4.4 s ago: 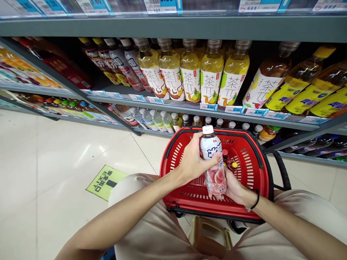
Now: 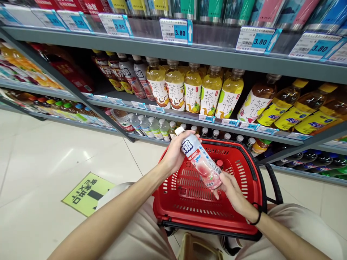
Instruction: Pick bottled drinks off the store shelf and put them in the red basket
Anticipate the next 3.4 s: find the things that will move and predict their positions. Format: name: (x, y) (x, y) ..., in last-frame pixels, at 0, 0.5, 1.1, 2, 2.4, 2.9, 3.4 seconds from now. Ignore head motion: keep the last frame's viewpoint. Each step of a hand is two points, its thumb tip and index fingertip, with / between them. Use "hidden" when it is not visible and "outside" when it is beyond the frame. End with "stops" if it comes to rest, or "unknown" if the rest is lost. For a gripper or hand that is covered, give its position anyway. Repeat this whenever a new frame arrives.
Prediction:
pink peach drink bottle with white cap: (201, 160) (199, 158) (204, 159) (202, 159) (197, 160) (197, 162) (194, 171)
left hand: (191, 131)/(195, 132) (190, 130)/(192, 131) (190, 131)/(195, 133) (186, 128)/(199, 131) (166, 122)/(195, 129) (192, 141)/(194, 147) (202, 172)/(191, 170)
right hand: (218, 174)/(211, 176) (216, 177)/(211, 176) (224, 168)/(209, 194) (225, 167)/(208, 188) (220, 178)/(210, 180) (208, 187)/(217, 171) (224, 183)/(223, 177)

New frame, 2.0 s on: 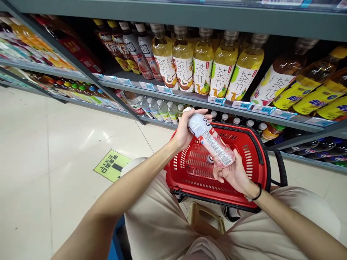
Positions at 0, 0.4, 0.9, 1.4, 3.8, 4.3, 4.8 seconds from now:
pink peach drink bottle with white cap: (210, 140) (205, 140) (205, 143) (201, 152) (201, 159) stops
pink peach drink bottle with white cap: (150, 54) (150, 54) (150, 54) (150, 54) (145, 60) (123, 59) (217, 136)
left hand: (195, 108)/(209, 112) (175, 100)/(205, 109) (202, 121)/(202, 128) (209, 153)/(198, 151) (148, 52)/(135, 45) (118, 48)/(98, 41) (224, 118)/(219, 110)
right hand: (233, 148)/(215, 166) (227, 158)/(217, 160) (214, 165)/(224, 153) (229, 165)/(229, 159) (230, 161)/(230, 159) (222, 159)/(221, 160) (221, 150)/(217, 142)

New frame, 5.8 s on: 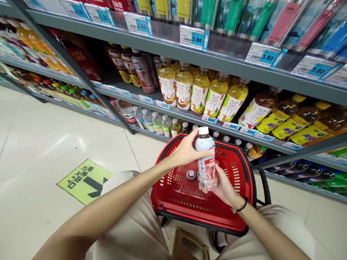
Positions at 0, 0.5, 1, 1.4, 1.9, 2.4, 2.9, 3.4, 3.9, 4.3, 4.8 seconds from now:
pink peach drink bottle with white cap: (207, 160) (210, 166) (210, 166) (210, 166) (210, 166) (209, 163) (206, 148) (203, 148) (200, 151) (201, 149) (204, 149)
left hand: (213, 153)/(209, 135) (215, 160)/(214, 139) (216, 158)/(215, 141) (215, 158)/(214, 141) (215, 157)/(214, 140) (213, 149)/(212, 136) (201, 129)/(200, 130) (188, 121)/(199, 125) (182, 120)/(200, 121) (188, 127)/(201, 118) (195, 134)/(204, 121)
right hand: (214, 163)/(200, 172) (216, 164)/(197, 178) (216, 164)/(198, 178) (215, 164)/(199, 179) (216, 165)/(200, 180) (215, 164)/(199, 177) (222, 162)/(205, 170) (215, 170)/(218, 157) (207, 176)/(217, 159) (212, 173)/(215, 161) (220, 163)/(207, 164)

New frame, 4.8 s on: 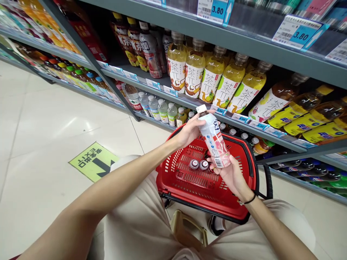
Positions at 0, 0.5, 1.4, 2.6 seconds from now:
pink peach drink bottle with white cap: (214, 138) (216, 138) (205, 148) (197, 163)
left hand: (206, 122)/(215, 109) (210, 126)/(215, 113) (205, 132)/(199, 134) (200, 166)/(194, 161)
right hand: (228, 154)/(215, 153) (229, 153)/(212, 159) (206, 169)/(207, 162) (209, 172)/(212, 175)

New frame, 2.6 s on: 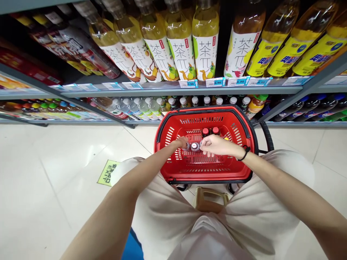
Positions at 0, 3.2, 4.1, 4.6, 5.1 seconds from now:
pink peach drink bottle with white cap: (89, 51) hidden (198, 134) stops
right hand: (199, 150)/(202, 152) (199, 152)/(201, 155) (200, 131)/(187, 142) stops

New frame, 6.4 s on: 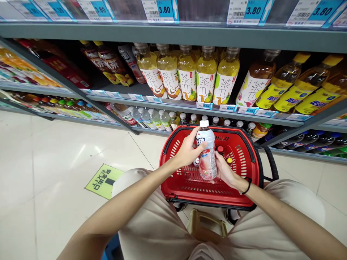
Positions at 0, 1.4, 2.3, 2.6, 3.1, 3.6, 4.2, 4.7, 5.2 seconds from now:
pink peach drink bottle with white cap: (206, 151) (199, 142) (194, 143) (199, 145) (198, 141) (203, 141) (195, 147) (188, 147) (186, 155)
left hand: (208, 142)/(203, 127) (195, 126)/(191, 122) (188, 124)/(187, 123) (185, 124)/(186, 123) (183, 123)/(185, 123) (198, 137)/(196, 127) (198, 147)/(194, 140) (189, 149)/(187, 140) (187, 158)/(187, 153)

